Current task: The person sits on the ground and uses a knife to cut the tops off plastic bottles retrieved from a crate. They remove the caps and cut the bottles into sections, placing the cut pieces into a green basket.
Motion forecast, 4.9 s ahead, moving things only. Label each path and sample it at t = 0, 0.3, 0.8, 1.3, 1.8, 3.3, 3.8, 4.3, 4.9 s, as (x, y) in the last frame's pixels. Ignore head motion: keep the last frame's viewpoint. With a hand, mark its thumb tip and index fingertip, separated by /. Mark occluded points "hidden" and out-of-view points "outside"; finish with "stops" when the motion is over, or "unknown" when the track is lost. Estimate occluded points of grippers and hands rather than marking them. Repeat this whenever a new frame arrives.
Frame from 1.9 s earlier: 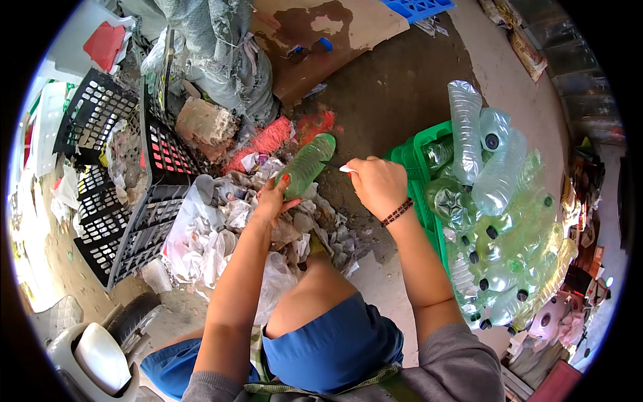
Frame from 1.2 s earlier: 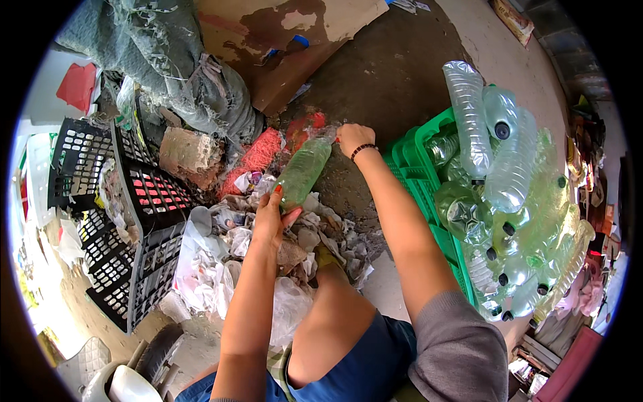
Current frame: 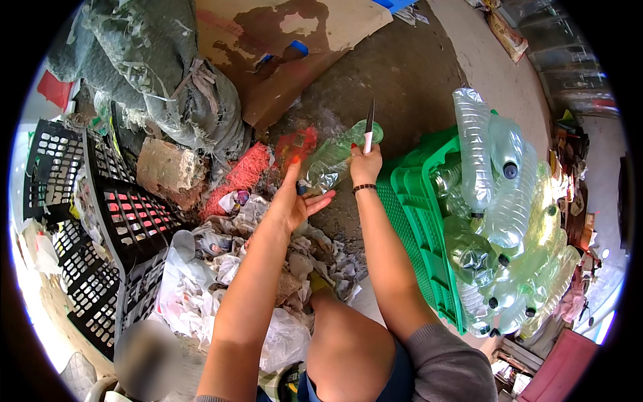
white-handled knife: (370, 127) (372, 116) (382, 124) (381, 120) (370, 120) (332, 129) (330, 190) (523, 313) (564, 166)
green plastic bottle: (340, 157) (347, 151) (347, 155) (352, 153) (353, 148) (315, 166) (337, 160) (526, 272) (538, 197)
left hand: (300, 163)/(315, 171) (310, 168)/(321, 171) (313, 174)/(331, 178) (328, 183)/(342, 186) (334, 188)/(341, 190) (303, 192)/(298, 185) (244, 242)/(240, 216) (203, 290)/(205, 267) (145, 341)/(144, 330)
right hand: (354, 144)/(361, 147) (358, 133)/(368, 141) (357, 133)/(366, 143) (358, 139)/(364, 138) (353, 138)/(370, 137) (337, 151)/(347, 151) (356, 205)/(372, 199) (520, 306)/(539, 297) (563, 179)/(554, 187)

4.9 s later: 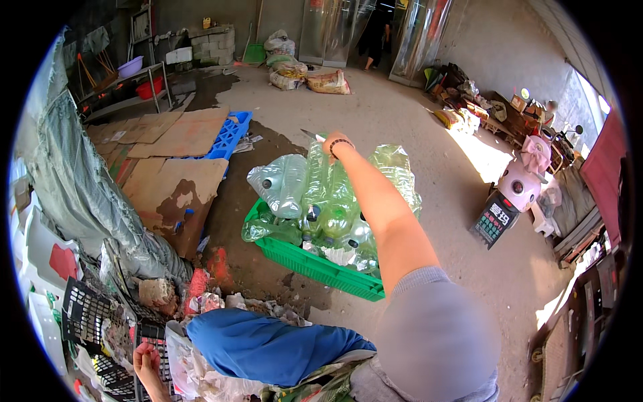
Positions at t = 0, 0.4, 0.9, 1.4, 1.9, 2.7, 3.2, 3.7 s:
white-handled knife: (315, 137) (320, 140) (311, 113) (126, 279) (129, 292) (128, 290) (122, 284) (158, 274)
left hand: (145, 349)/(145, 343) (144, 352)/(145, 347) (153, 353)/(152, 347) outside outside outside outside outside
right hand: (322, 142)/(331, 150) (320, 143)/(335, 147) (307, 123)/(317, 119) (136, 282)/(140, 280) (135, 301)/(142, 301) (136, 298)/(141, 298) (131, 292)/(133, 292) (169, 290)/(174, 292)

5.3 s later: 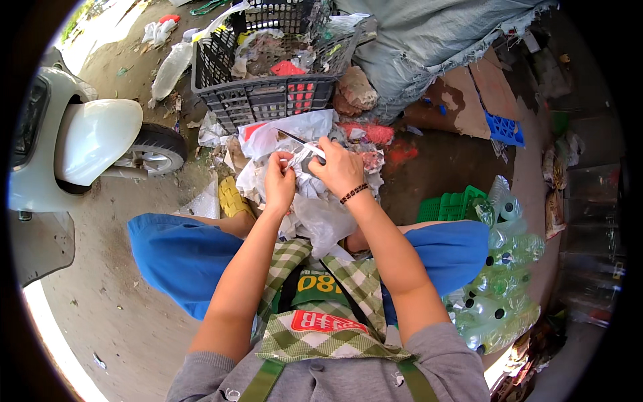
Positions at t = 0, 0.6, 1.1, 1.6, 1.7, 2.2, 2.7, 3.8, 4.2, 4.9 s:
white-handled knife: (304, 145) (377, 130) (445, 111) (401, 142) (401, 136) (409, 163) (425, 164) (443, 156) (429, 190) (424, 187)
clear ribbed bottle with black cap: (309, 164) (326, 164) (434, 136) (434, 143) (426, 147) (406, 151) (414, 147) (446, 146) (443, 149) (449, 145)
white plastic bag: (299, 166) (301, 190) (295, 172) (322, 142) stops
left hand: (287, 173)/(286, 161) (272, 192)/(272, 193) (267, 179)/(259, 176) (386, 151)/(380, 158) (388, 145)/(382, 158) (367, 159)/(363, 162) (370, 156)/(369, 160) (413, 155)/(407, 174) (424, 164)/(419, 152) (426, 165)/(425, 144)
right hand: (316, 159)/(327, 149) (373, 143)/(387, 146) (448, 128)/(458, 127) (407, 155)/(413, 151) (410, 152)/(414, 152) (416, 168)/(414, 172) (430, 167)/(428, 170) (435, 164)/(441, 172) (417, 187)/(413, 195) (412, 185)/(409, 189)

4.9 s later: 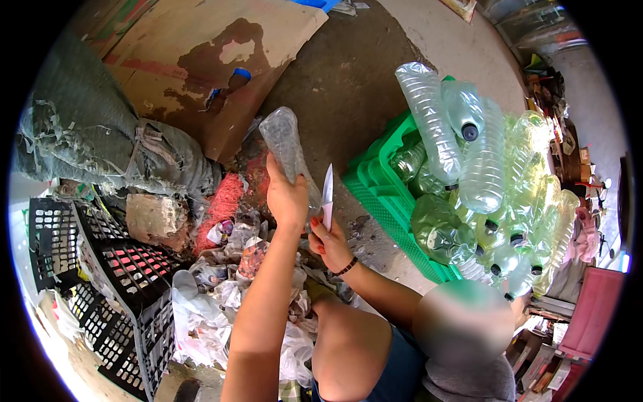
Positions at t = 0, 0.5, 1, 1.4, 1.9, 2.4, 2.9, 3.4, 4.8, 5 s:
white-handled knife: (328, 199) (329, 198) (337, 211) (336, 211) (329, 216) (334, 205) (345, 271) (576, 234) (570, 246) (575, 253)
clear ribbed bottle with black cap: (290, 159) (290, 160) (291, 184) (285, 180) (286, 186) (286, 170) (234, 220) (572, 159) (536, 164) (536, 164)
large yellowish plastic bottle: (559, 236) (559, 236) (559, 236) (559, 236) (559, 236) (559, 236) (559, 236) (559, 236) (559, 236) (532, 274)
left hand: (300, 177)/(270, 155) (301, 176)/(264, 158) (283, 171)/(269, 169) (283, 173)/(259, 166) (282, 188)/(254, 168) (253, 255)/(235, 233) (198, 344)/(188, 326) (188, 365)/(186, 356) (178, 367)/(180, 359) (175, 366)/(175, 356)
right hand: (315, 221)/(318, 225) (318, 223)/(319, 224) (329, 238)/(331, 236) (327, 238)/(328, 236) (322, 242)/(322, 241) (323, 226)/(321, 227) (335, 302)/(322, 299) (564, 251)/(558, 258) (560, 265)/(564, 267) (565, 268)/(571, 269)

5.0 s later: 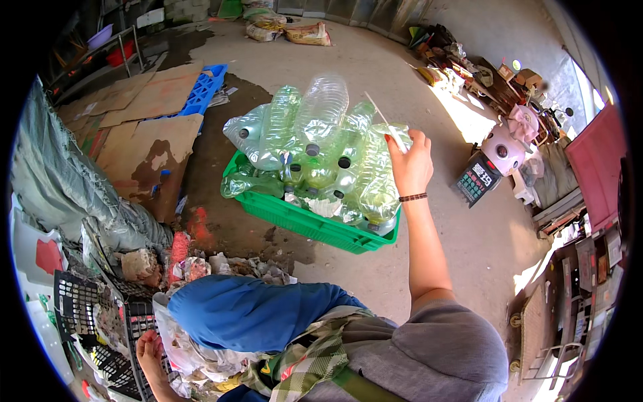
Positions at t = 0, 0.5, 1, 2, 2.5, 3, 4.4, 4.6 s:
white-handled knife: (387, 124) (411, 173) (448, 140) (454, 125) (119, 190) (114, 231) (96, 205) (95, 194)
large yellowish plastic bottle: (382, 176) (373, 181) (407, 161) (380, 166) stops
clear ribbed plastic bottle: hidden hidden hidden outside outside outside outside (178, 399)
thin translucent plastic wrapper: hidden hidden hidden outside outside outside outside (178, 399)
left hand: (147, 338)/(149, 334) (146, 336)/(147, 330) (148, 340)/(149, 334) (154, 341)/(156, 336) outside (123, 396)/(107, 396) outside outside
right hand: (387, 141)/(409, 137) (397, 182)/(398, 188) (440, 157)/(435, 158) (443, 127)/(436, 132) (134, 203)/(142, 206) (120, 236)/(125, 236) (108, 217)/(110, 220) (111, 208)/(112, 213)

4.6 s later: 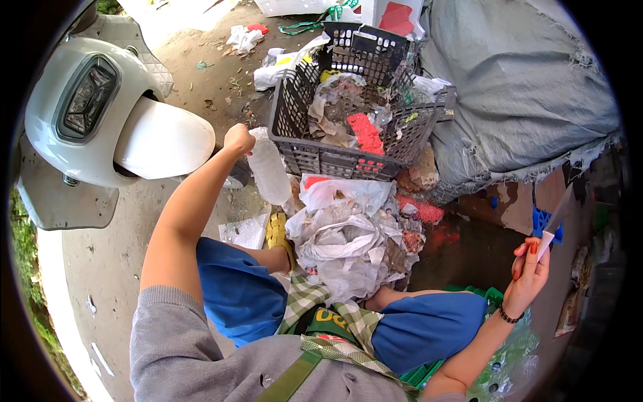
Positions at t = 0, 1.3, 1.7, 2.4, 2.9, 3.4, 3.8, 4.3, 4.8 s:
white-handled knife: (551, 227) (346, 223) (338, 216) (384, 206) (346, 211) (323, 203) (337, 230) (348, 228) hidden
clear ribbed plastic bottle: (268, 169) (337, 251) (336, 253) (341, 230) (325, 230) (302, 232) (305, 238) (300, 247) (235, 224)
thin translucent plastic wrapper: (268, 169) (338, 248) (336, 250) (341, 232) (334, 237) (313, 233) (316, 238) (319, 233) (327, 234)
left hand: (248, 139)/(247, 143) (340, 246)/(337, 245) (336, 247)/(333, 249) (318, 257)/(315, 246) (322, 240)/(317, 218) (304, 252)/(298, 219) (299, 246)/(287, 217) (279, 259)/(279, 220) (211, 236)/(211, 177)
right hand: (535, 245)/(529, 240) (349, 236)/(355, 232) (346, 230)/(353, 226) (376, 218)/(374, 218) (342, 225)/(339, 225) (325, 223)/(328, 218) (337, 242)/(340, 236) (346, 241)/(352, 235) (360, 228)/(375, 222)

